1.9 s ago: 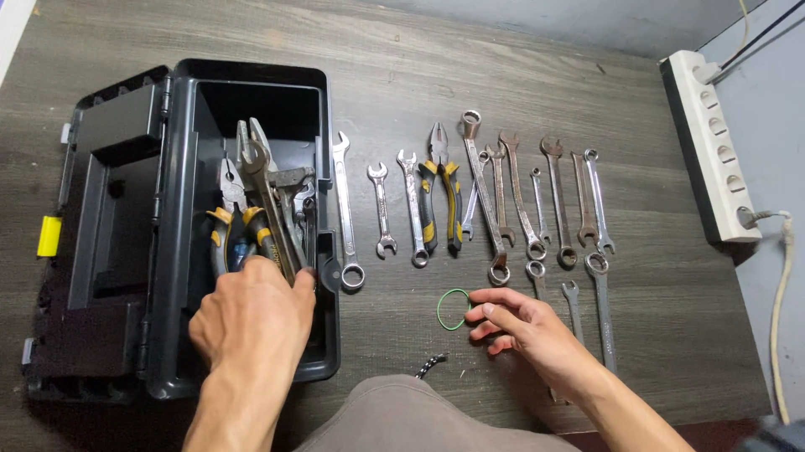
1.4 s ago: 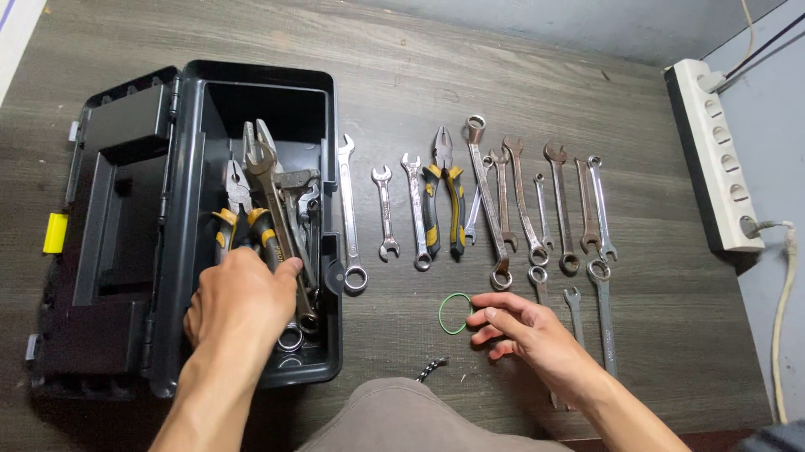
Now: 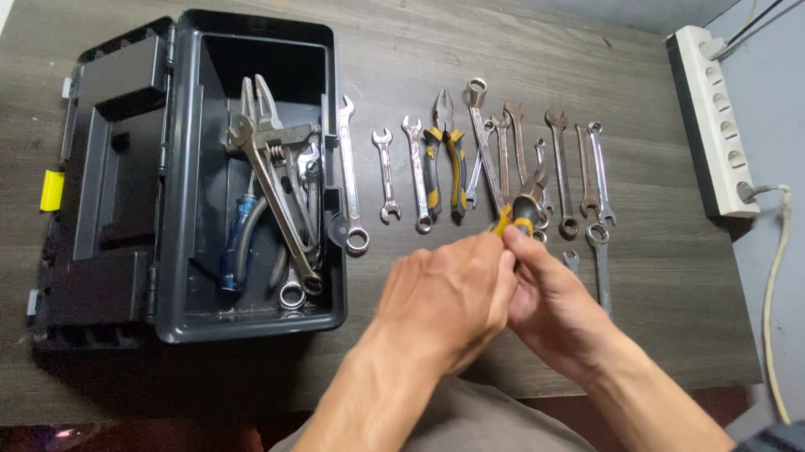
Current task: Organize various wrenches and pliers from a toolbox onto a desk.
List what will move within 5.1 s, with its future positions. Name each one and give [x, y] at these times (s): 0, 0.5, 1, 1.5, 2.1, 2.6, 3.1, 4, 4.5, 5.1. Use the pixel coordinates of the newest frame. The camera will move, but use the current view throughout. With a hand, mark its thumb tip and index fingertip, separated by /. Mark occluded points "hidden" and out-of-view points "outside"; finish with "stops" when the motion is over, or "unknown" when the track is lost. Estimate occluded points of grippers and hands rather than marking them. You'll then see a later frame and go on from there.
yellow-handled long-nose pliers: [518, 220] [546, 298] [520, 298] [511, 300] stops
long offset ring wrench: [488, 157] [488, 157] [488, 157] [488, 157] [488, 157] [476, 171] [492, 147] [463, 58] [454, 67] [454, 67]
left hand: [511, 253]/[487, 264] [378, 213]/[374, 252] [325, 215]/[327, 244] [295, 222]/[289, 237] [306, 253]/[272, 256] [304, 250]/[276, 261] [305, 247]/[276, 260] [309, 242]/[280, 252] [302, 242]/[280, 252] [302, 243]/[291, 273]
right hand: [515, 232]/[479, 242] [517, 328]/[560, 338] [498, 330]/[552, 316] [479, 331]/[535, 323] [475, 336]/[537, 319] [482, 220]/[503, 209] [505, 181]/[505, 190] [478, 122]/[465, 128] [485, 168]/[482, 155] [464, 275]/[462, 243]

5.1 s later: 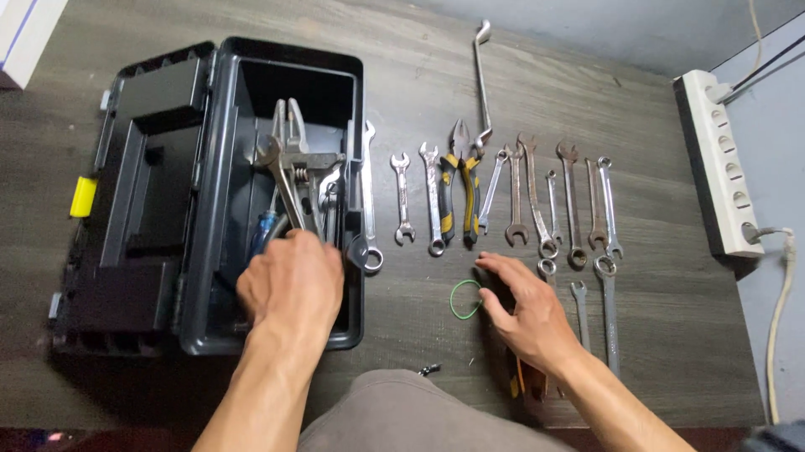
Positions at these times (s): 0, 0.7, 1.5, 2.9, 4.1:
large tarnished combination wrench: [293, 211] [286, 220] [336, 171] [461, 340] [461, 340]
left hand: [328, 253]/[315, 282] [313, 245]/[295, 258] [344, 215]/[348, 234] [340, 217]/[341, 230] [323, 255]/[294, 267]
right hand: [482, 293]/[481, 261] [487, 300]/[487, 263] [487, 304]/[486, 272] [473, 312]/[481, 317] [485, 300]/[497, 291]

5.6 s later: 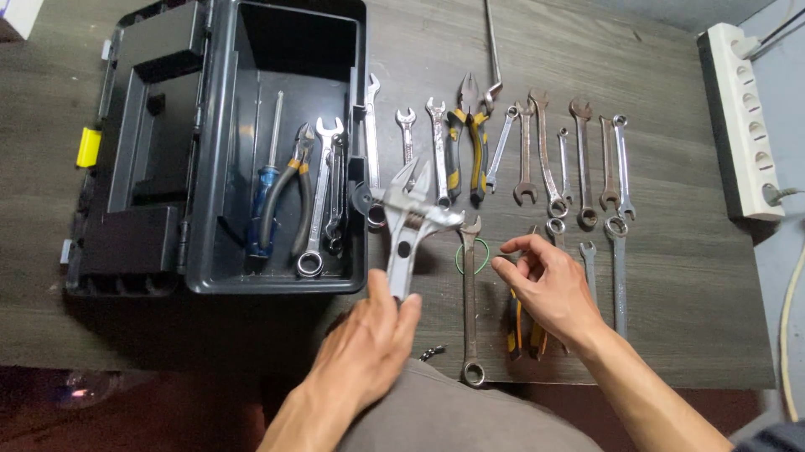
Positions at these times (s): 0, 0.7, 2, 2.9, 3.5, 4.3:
wide-jaw adjustable wrench: [410, 223] [419, 262] [422, 270] stops
small silver combination wrench: hidden hidden hidden hidden [408, 67] [570, 108]
left hand: [413, 296]/[386, 307] [427, 352]/[389, 330] [339, 204]/[314, 217] [335, 208]/[322, 218] [390, 122]/[398, 150] [451, 183]/[435, 180]
right hand: [497, 265]/[507, 254] [495, 265]/[507, 254] [499, 268]/[506, 257] [498, 264]/[505, 258] [498, 234]/[487, 239] [561, 150]/[547, 144]

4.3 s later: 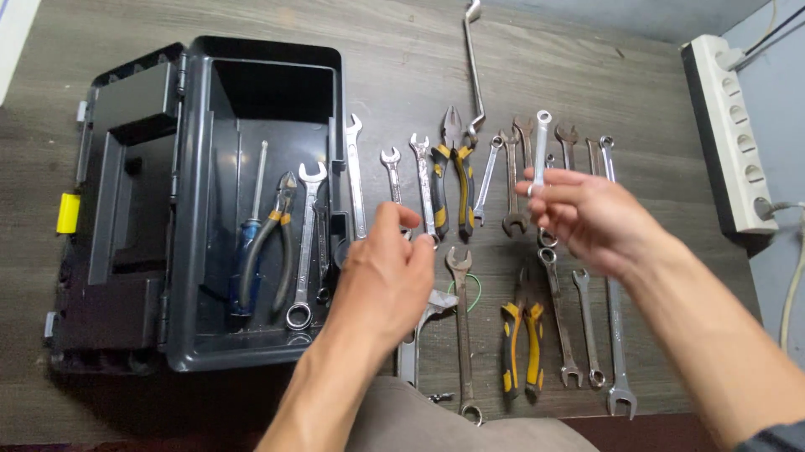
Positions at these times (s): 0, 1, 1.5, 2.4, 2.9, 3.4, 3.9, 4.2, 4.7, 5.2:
small silver combination wrench: [540, 153] [504, 80] stops
gray-handled diagonal cutters: [277, 229] [277, 229] [277, 229] [271, 220] [286, 228] [281, 159] [433, 149] [490, 161] [555, 101] [551, 78]
left hand: [423, 238]/[410, 231] [344, 170]/[353, 169] [311, 241]/[274, 230] [305, 253]/[262, 252] [311, 255]/[289, 264] [286, 187]/[288, 225] [422, 166]/[426, 200] [431, 189]/[424, 201] [427, 186]/[422, 198] [421, 184]/[418, 194]
right hand: [539, 185]/[526, 177] [513, 134]/[508, 125] [473, 253]/[475, 208] [475, 255]/[477, 205] [474, 259]/[475, 212] [475, 252]/[478, 203] [454, 212]/[434, 217] [528, 177]/[495, 181] [580, 107]/[559, 115] [580, 92]/[564, 115]

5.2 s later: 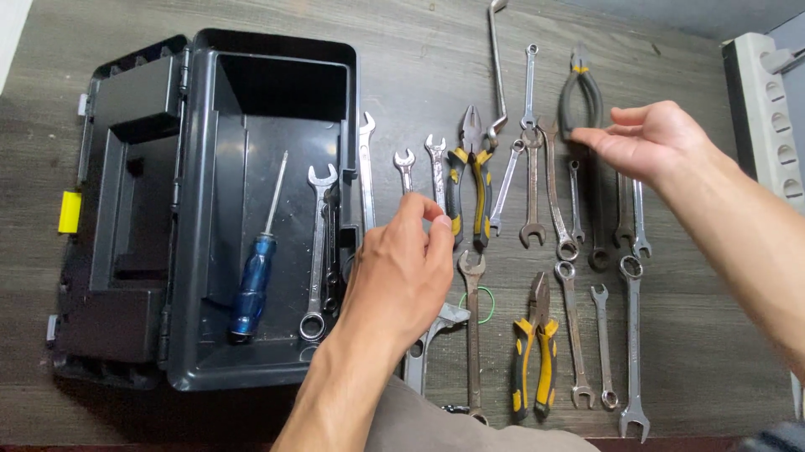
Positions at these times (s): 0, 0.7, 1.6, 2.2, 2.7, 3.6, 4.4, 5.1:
small silver open-end wrench: hidden hidden hidden [324, 259] [417, 171] [575, 207] stops
left hand: [439, 217]/[434, 223] [330, 202]/[323, 222] [326, 277]/[291, 272] [321, 281]/[309, 284] [410, 188]/[410, 211] [447, 268]/[446, 274] [323, 210]/[332, 212] [322, 280]/[291, 278]
right hand: [612, 108]/[591, 129] [561, 218]/[560, 189] [498, 301]/[495, 268] [499, 299]/[494, 268] [495, 254]/[462, 248] [579, 222]/[573, 221] [580, 227]/[587, 217] [523, 270]/[527, 247]

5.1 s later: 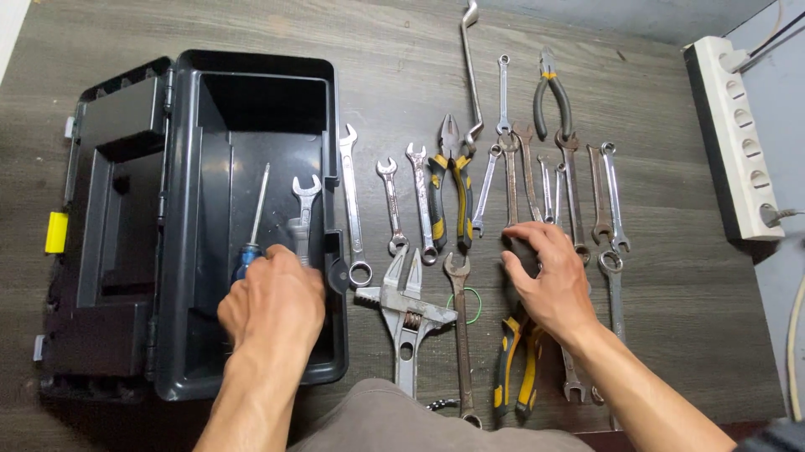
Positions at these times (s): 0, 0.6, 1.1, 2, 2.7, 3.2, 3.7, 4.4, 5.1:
short shiny wrench: [299, 241] [280, 201] [430, 195] [584, 189] stops
large shiny combination wrench: [304, 213] [304, 213] [304, 213] hidden [309, 238] [295, 153] [411, 150] [427, 81] [426, 74]
left hand: [312, 273]/[281, 274] [288, 220]/[279, 249] [441, 220]/[434, 228] [331, 185]/[338, 191] [314, 276]/[279, 258] [297, 184]/[301, 207] [396, 171]/[399, 180] [316, 203]/[316, 200] [306, 259]/[254, 238]
right hand: [506, 255]/[509, 234] [504, 246]/[499, 234] [498, 239]/[487, 230] [597, 220]/[600, 209] [514, 273]/[524, 239] [505, 255]/[502, 236] [438, 227]/[417, 239] [435, 135]/[423, 134] [445, 270]/[436, 247]

